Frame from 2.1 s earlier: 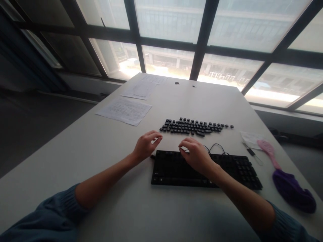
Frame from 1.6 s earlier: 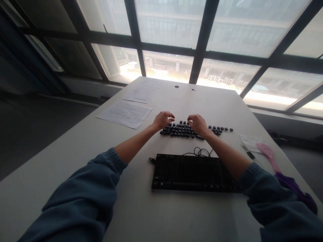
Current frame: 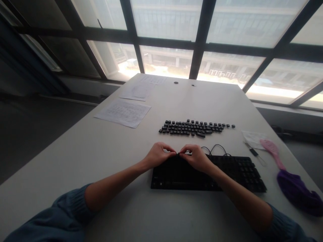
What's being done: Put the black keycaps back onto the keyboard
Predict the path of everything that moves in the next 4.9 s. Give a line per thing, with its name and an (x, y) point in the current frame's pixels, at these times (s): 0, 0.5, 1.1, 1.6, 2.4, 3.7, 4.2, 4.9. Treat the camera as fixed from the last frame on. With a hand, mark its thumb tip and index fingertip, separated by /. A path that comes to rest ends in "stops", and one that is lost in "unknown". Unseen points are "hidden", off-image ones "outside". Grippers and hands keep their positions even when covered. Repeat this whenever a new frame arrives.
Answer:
left hand: (176, 153)/(176, 153) (176, 154)/(178, 154) (176, 155)/(178, 155) (176, 155)/(178, 156) (176, 157)/(176, 160) (171, 142)/(173, 143) (182, 118)/(183, 117) (187, 119)/(189, 120)
right hand: (181, 154)/(180, 156) (180, 155)/(180, 157) (181, 156)/(181, 159) (181, 156)/(181, 161) (180, 157)/(181, 162) (198, 145)/(195, 147) (201, 119)/(199, 119) (194, 120)/(192, 121)

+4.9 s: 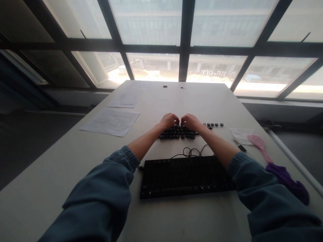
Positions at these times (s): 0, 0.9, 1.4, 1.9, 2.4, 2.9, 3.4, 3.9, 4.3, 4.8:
black keycap: hidden (174, 152) (176, 157) (177, 159) (177, 160) (177, 160) hidden hidden hidden hidden
black keycap: hidden (182, 148) (180, 157) (180, 158) (180, 159) (180, 160) hidden hidden hidden hidden
left hand: (177, 123)/(179, 123) (174, 152)/(174, 151) (174, 158)/(176, 157) (176, 160)/(177, 159) (176, 161)/(179, 160) (177, 162)/(178, 164) (178, 162)/(177, 167) (178, 161)/(176, 164) (175, 154)/(175, 157) (177, 123)/(176, 124)
right hand: (184, 123)/(182, 124) (183, 148)/(182, 148) (182, 158)/(180, 159) (183, 159)/(180, 161) (182, 160)/(180, 161) (181, 160)/(181, 166) (182, 163)/(182, 167) (182, 162)/(180, 164) (188, 156)/(185, 157) (202, 124)/(200, 123)

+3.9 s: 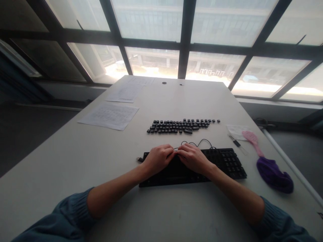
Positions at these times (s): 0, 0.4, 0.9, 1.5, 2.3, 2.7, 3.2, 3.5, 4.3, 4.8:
black keycap: (184, 120) (184, 120) (184, 120) (183, 119) (183, 118) (181, 148) (183, 150) (183, 150) (183, 151) hidden
black keycap: (189, 120) (189, 120) (189, 120) (189, 119) (189, 117) (188, 143) (185, 150) (185, 150) (186, 151) hidden
left hand: (176, 153)/(174, 157) (172, 147)/(173, 150) (175, 117)/(175, 118) (184, 118)/(185, 117) (183, 118)/(184, 118) (180, 148)/(182, 149) (182, 150)/(184, 152) (182, 151)/(184, 153) stops
right hand: (179, 154)/(177, 156) (185, 148)/(182, 150) (199, 119)/(197, 118) (190, 119)/(189, 119) (190, 116)/(188, 117) (190, 142)/(188, 143) (188, 150)/(186, 153) (187, 151)/(185, 153) (187, 152)/(185, 154) (187, 153)/(187, 158)

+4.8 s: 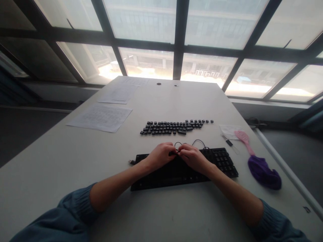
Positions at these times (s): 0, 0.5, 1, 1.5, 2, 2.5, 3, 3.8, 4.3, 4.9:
black keycap: (187, 121) (187, 121) (187, 121) (187, 121) (187, 121) (187, 121) (187, 121) (186, 118) (183, 151) (184, 154)
black keycap: (192, 121) (192, 121) (192, 121) (192, 121) (192, 121) (192, 121) (192, 120) (192, 117) (190, 150) (188, 154)
left hand: (175, 155)/(177, 156) (176, 154)/(178, 157) (176, 154)/(176, 158) (176, 155)/(179, 154) (168, 143)/(169, 141) (183, 118)/(183, 118) (186, 120)/(188, 121) (186, 119)/(188, 119) (181, 152)/(183, 151) (182, 154)/(183, 153)
right hand: (180, 154)/(181, 160) (180, 153)/(181, 159) (179, 155)/(181, 160) (184, 152)/(183, 154) (193, 143)/(190, 142) (197, 117)/(195, 117) (193, 120)/(190, 121) (192, 118)/(191, 119) (190, 150)/(188, 150) (188, 153)/(186, 154)

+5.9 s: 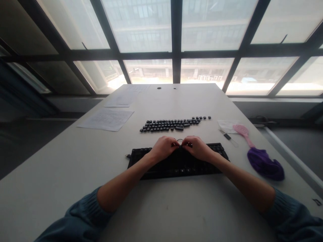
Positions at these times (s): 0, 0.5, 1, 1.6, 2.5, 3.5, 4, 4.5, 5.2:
black keycap: (193, 118) (193, 118) (193, 118) (193, 118) (193, 118) (193, 118) (193, 118) (190, 114) (188, 144)
black keycap: (197, 118) (197, 118) (197, 118) (197, 118) (197, 118) (197, 118) (197, 118) (195, 112) (190, 145)
left hand: (178, 147)/(181, 148) (178, 147)/(180, 148) (179, 147)/(181, 150) (179, 147)/(181, 150) (179, 146)/(179, 150) (192, 115)/(192, 114) (192, 117)/(194, 118) (190, 115)/(191, 115) (186, 144)/(189, 145)
right hand: (185, 146)/(182, 148) (185, 146)/(183, 148) (184, 147)/(183, 151) (184, 148)/(183, 151) (184, 146)/(184, 151) (201, 116)/(199, 116) (199, 117)/(196, 118) (197, 112)/(195, 112) (193, 145)/(190, 145)

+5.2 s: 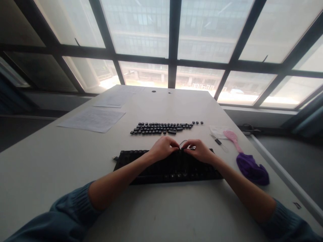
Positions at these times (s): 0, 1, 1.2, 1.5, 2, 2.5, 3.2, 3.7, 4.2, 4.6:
black keycap: (194, 122) (194, 122) (194, 122) (194, 122) (194, 122) (194, 122) (194, 122) (193, 122) (193, 123) (188, 147)
black keycap: (197, 123) (197, 123) (197, 123) (197, 123) (197, 123) (197, 123) (197, 123) (197, 123) (197, 123) (191, 147)
left hand: (178, 148)/(181, 149) (178, 151)/(180, 154) (179, 151)/(179, 154) (179, 151)/(178, 155) (179, 151)/(180, 154) (178, 147)/(178, 147) (189, 118)/(189, 118) (195, 122)/(195, 122) (193, 123)/(193, 123) (188, 147)/(188, 147)
right hand: (185, 150)/(182, 149) (184, 151)/(183, 156) (186, 152)/(183, 155) (189, 152)/(183, 155) (190, 151)/(183, 155) (201, 132)/(197, 131) (203, 119)/(201, 118) (198, 123)/(196, 123) (198, 123)/(197, 123) (193, 148)/(191, 148)

